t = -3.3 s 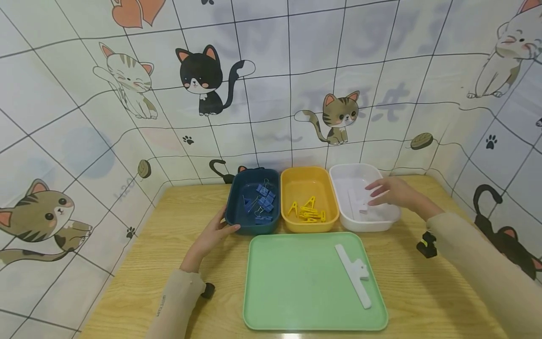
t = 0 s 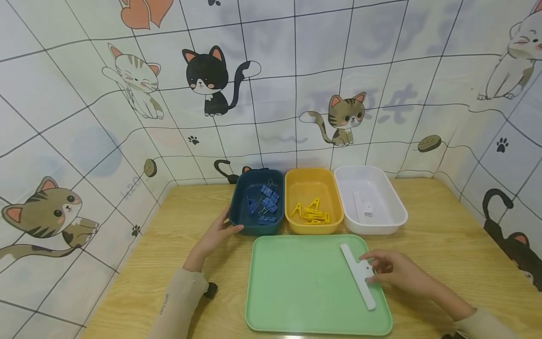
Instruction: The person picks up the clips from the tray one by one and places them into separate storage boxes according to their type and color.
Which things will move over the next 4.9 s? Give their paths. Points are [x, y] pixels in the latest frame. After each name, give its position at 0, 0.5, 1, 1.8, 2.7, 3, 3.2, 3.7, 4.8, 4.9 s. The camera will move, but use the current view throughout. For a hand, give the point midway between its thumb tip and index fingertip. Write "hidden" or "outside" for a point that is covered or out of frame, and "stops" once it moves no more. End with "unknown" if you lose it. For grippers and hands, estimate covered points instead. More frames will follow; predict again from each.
large white plastic clip: [360, 276] [363, 270] [366, 260] [370, 239] [371, 220] [371, 215] [371, 211] [373, 205] [366, 199] [366, 199]
right hand: [367, 271] [372, 265] [376, 255] [380, 237] [381, 218] [381, 212] [382, 208] [384, 202] [376, 195] [375, 195]

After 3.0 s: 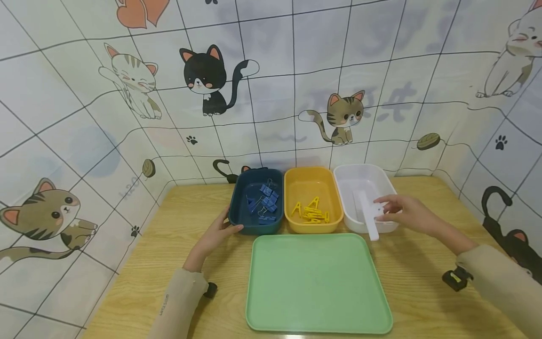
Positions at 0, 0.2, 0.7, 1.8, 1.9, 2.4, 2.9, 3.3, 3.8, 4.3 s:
large white plastic clip: [370, 214] [370, 210] [373, 204] [366, 197] [365, 197] [362, 198] [358, 199] [356, 199] stops
right hand: [380, 211] [381, 207] [383, 201] [376, 194] [375, 194] [371, 196] [367, 196] stops

